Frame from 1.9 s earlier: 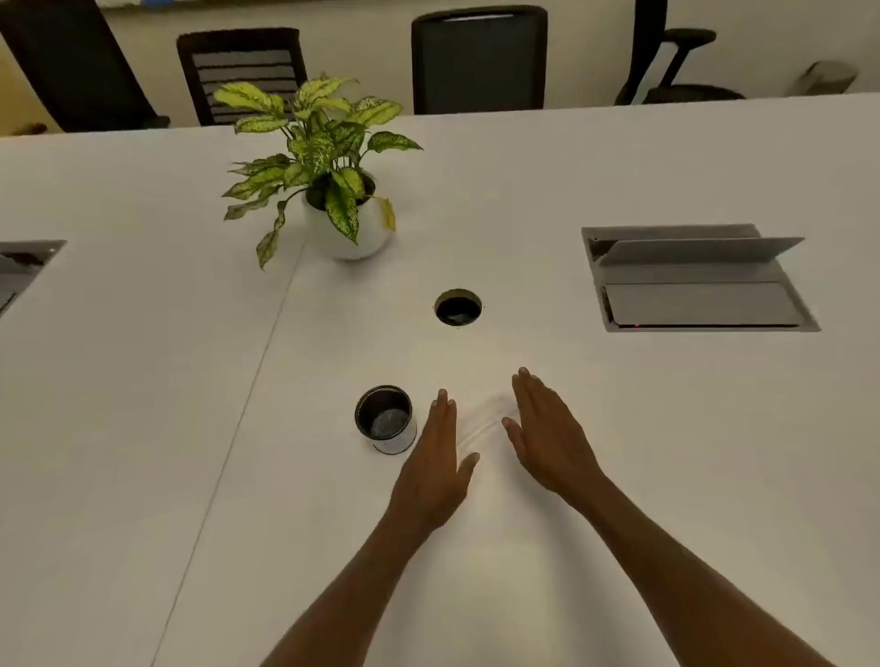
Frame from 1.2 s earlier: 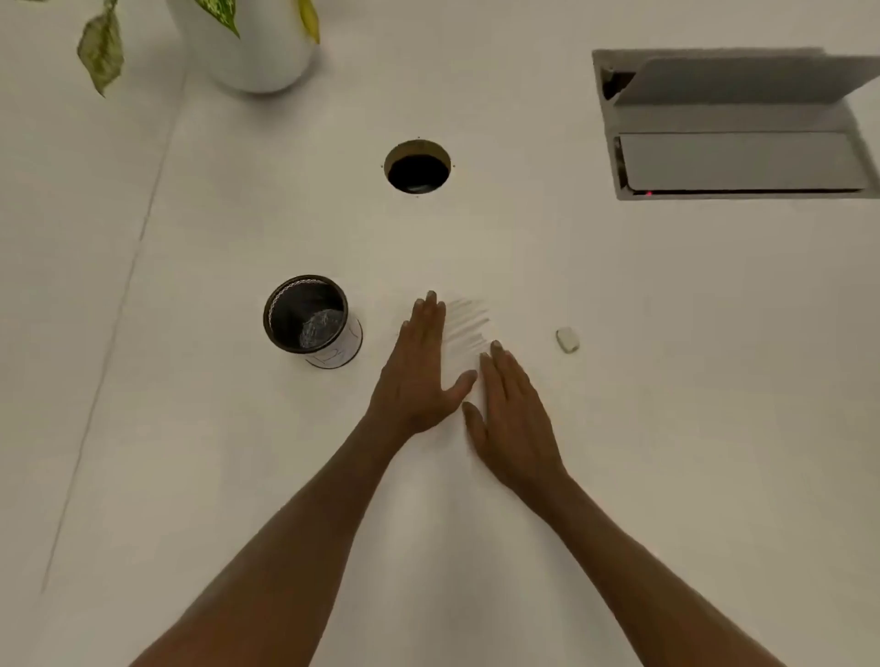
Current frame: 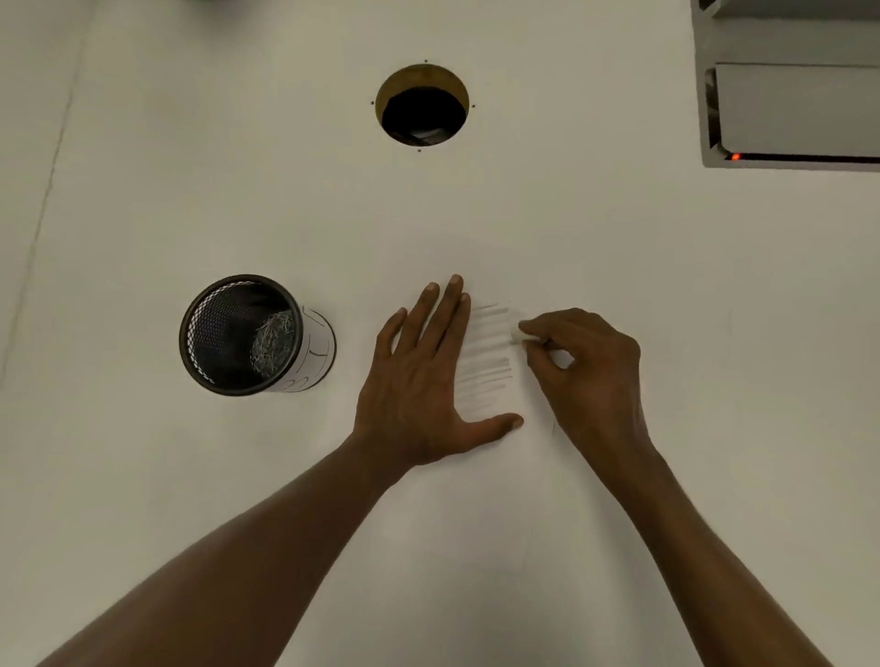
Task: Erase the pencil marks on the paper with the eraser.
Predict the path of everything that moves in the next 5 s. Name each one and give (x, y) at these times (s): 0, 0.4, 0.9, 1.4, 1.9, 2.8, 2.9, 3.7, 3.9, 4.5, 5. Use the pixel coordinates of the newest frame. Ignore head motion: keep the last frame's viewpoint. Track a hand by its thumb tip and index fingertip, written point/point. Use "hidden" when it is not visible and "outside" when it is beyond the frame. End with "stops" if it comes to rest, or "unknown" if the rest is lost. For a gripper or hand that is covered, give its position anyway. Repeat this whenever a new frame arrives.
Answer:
small white eraser: (525, 336) (526, 321) (529, 334) (524, 310) (526, 347) (508, 299) (511, 313) (533, 358) (520, 311) (503, 295) (516, 351)
left hand: (516, 412)/(458, 298) (516, 413)/(450, 295) (518, 413)/(451, 295) (518, 413)/(451, 295) (523, 418)/(453, 296) (526, 428)/(455, 296) (526, 428)/(453, 296) (527, 428)/(454, 296) (525, 424)/(466, 296) stops
right hand: (535, 340)/(525, 326) (539, 325)/(525, 312) (544, 342)/(531, 326) (539, 318)/(527, 302) (540, 358)/(527, 342) (522, 305)/(509, 293) (529, 320)/(516, 308) (551, 367)/(537, 353) (531, 317)/(518, 305) (516, 297)/(504, 287) (526, 355)/(518, 345)

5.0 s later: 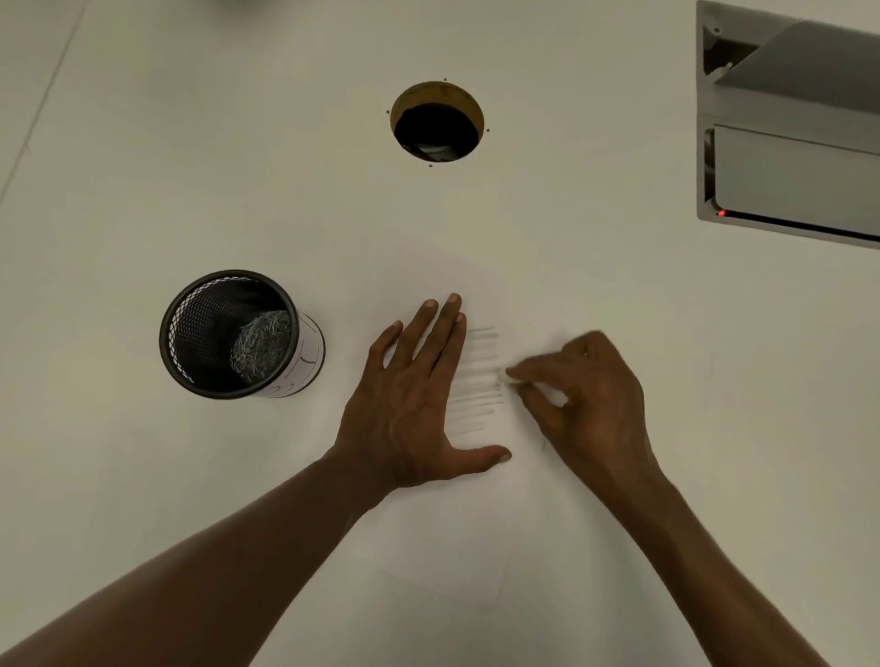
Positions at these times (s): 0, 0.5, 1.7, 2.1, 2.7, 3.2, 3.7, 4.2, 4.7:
small white eraser: (510, 378) (494, 317) (499, 385) (511, 374) (505, 414) (502, 375) (507, 393) (505, 409) (516, 378)
left hand: (507, 448)/(455, 317) (509, 446)/(457, 317) (508, 447)/(456, 319) (507, 446)/(454, 317) (511, 453)/(456, 320) (510, 457)/(456, 319) (511, 456)/(456, 320) (511, 453)/(456, 320) (507, 472)/(474, 331)
right hand: (519, 383)/(512, 372) (502, 315)/(499, 306) (506, 391)/(501, 378) (525, 381)/(519, 365) (512, 420)/(503, 411) (508, 382)/(506, 368) (518, 399)/(513, 384) (514, 417)/(507, 409) (521, 382)/(522, 369)

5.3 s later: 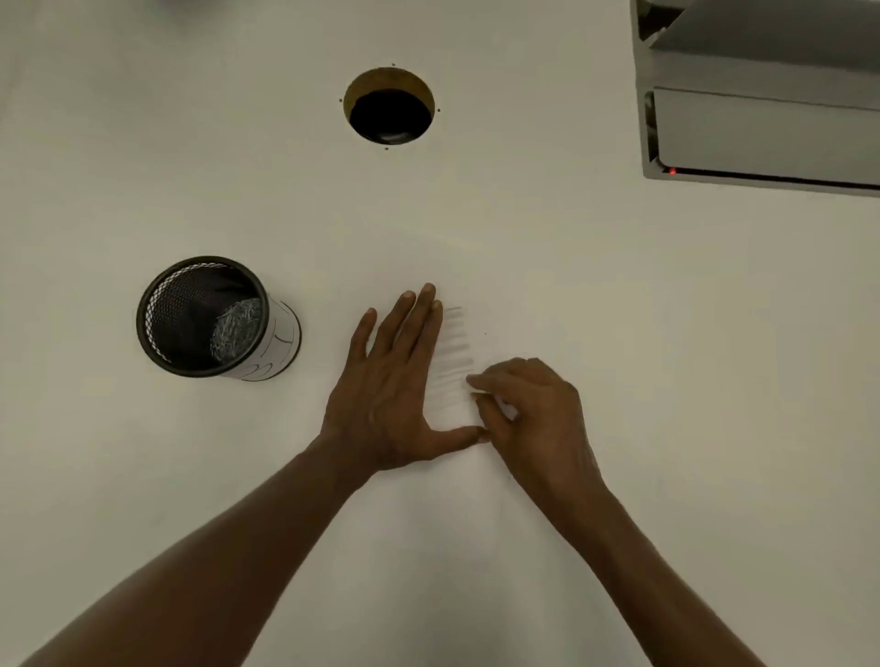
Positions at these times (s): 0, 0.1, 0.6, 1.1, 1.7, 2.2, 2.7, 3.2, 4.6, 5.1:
small white eraser: (476, 389) (471, 396) (474, 326) (477, 396) (469, 361) (474, 345) (466, 305) (461, 300) (455, 305) (470, 254)
right hand: (487, 394)/(476, 381) (480, 406)/(467, 393) (485, 333)/(476, 321) (490, 403)/(482, 391) (478, 368)/(473, 355) (478, 350)/(474, 337) (471, 304)/(470, 300) (461, 301)/(460, 290) (459, 306)/(459, 295) (471, 250)/(464, 251)

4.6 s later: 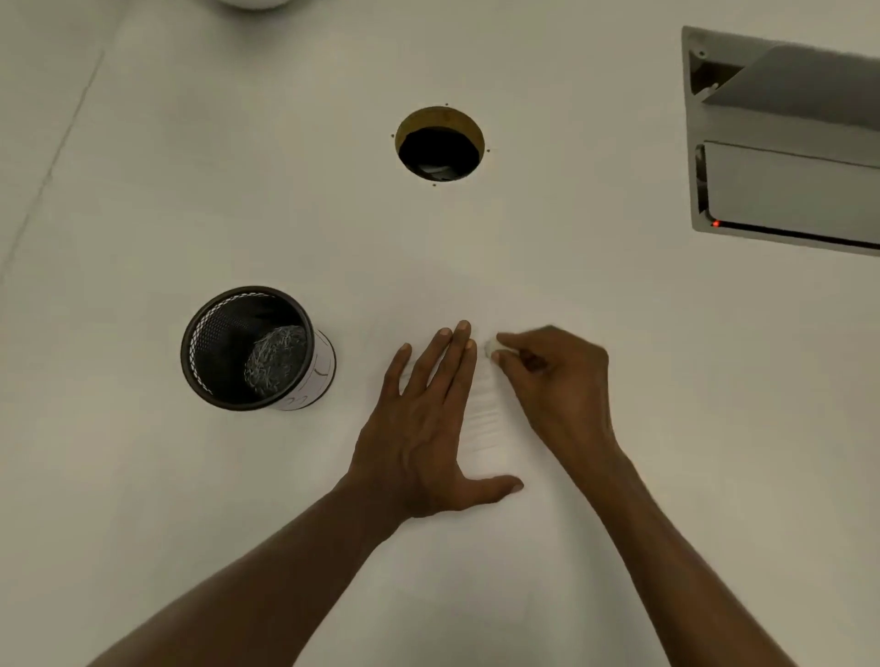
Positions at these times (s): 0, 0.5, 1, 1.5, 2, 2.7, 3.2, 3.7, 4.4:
small white eraser: (495, 348) (512, 296) (530, 337) (566, 313) (509, 395) (485, 356) (489, 380) (471, 345) (487, 357)
left hand: (523, 477)/(467, 344) (523, 471)/(462, 340) (522, 470)/(464, 341) (521, 468)/(463, 340) (518, 462)/(454, 339) stops
right hand: (499, 349)/(499, 337) (514, 292)/(507, 292) (529, 334)/(525, 329) (552, 302)/(547, 327) (510, 400)/(503, 381) (506, 357)/(490, 349) (510, 382)/(495, 370) (493, 345)/(477, 337) (511, 360)/(493, 348)

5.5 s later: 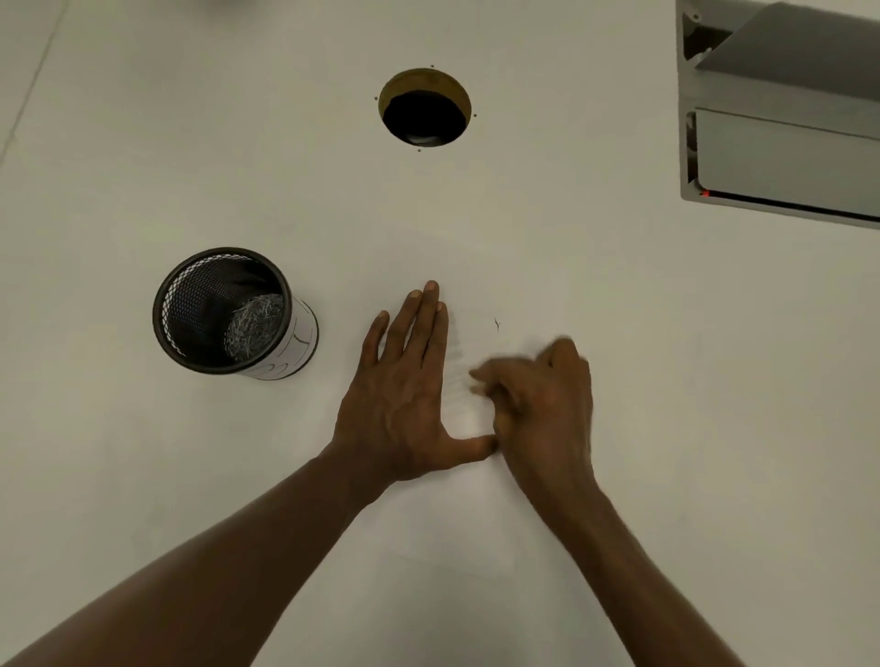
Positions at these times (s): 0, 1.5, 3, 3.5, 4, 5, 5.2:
small white eraser: (476, 382) (451, 298) (459, 366) (445, 302) (454, 358) (469, 350) (478, 389)
left hand: (506, 432)/(439, 307) (484, 426)/(417, 296) stops
right hand: (501, 388)/(482, 374) (479, 307)/(459, 296) (486, 378)/(465, 361) (476, 306)/(456, 293) (489, 375)/(464, 351) (497, 357)/(480, 345) (505, 393)/(485, 379)

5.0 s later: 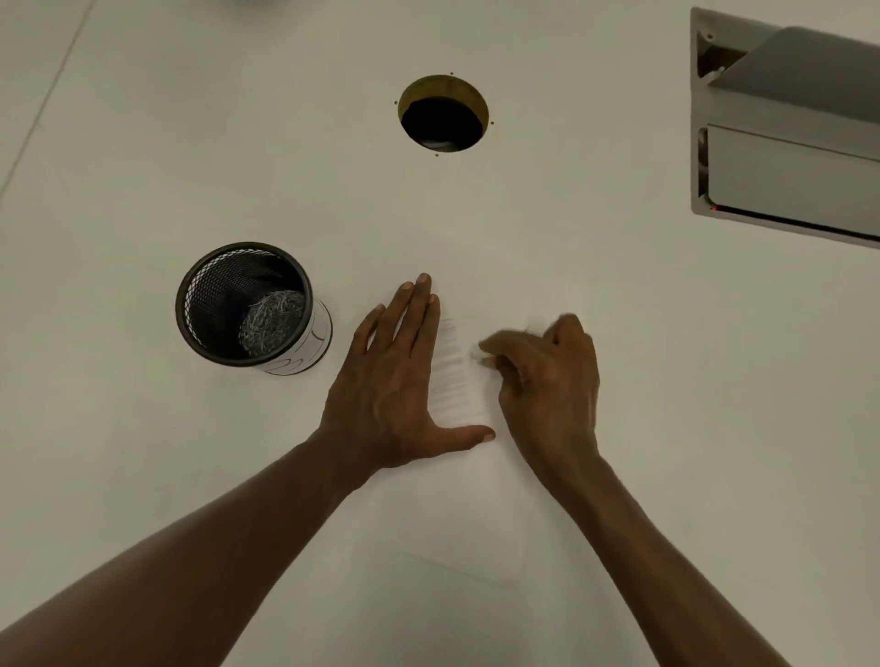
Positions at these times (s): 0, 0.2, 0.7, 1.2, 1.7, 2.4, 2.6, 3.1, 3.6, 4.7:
small white eraser: (481, 353) (489, 392) (477, 384) (485, 404) (486, 364) (526, 377) (506, 389) (461, 408) (443, 339) (453, 311)
left hand: (494, 429)/(430, 299) (493, 426)/(429, 298) (494, 439)/(433, 301) (492, 455)/(437, 305) (492, 450)/(433, 306) (471, 438)/(419, 301) (472, 447)/(421, 306) stops
right hand: (509, 361)/(493, 349) (516, 397)/(497, 383) (505, 392)/(484, 375) (515, 409)/(496, 396) (495, 367)/(488, 357) (521, 376)/(523, 372) (498, 393)/(499, 379) (492, 420)/(466, 404) (472, 352)/(448, 335) (481, 323)/(459, 308)

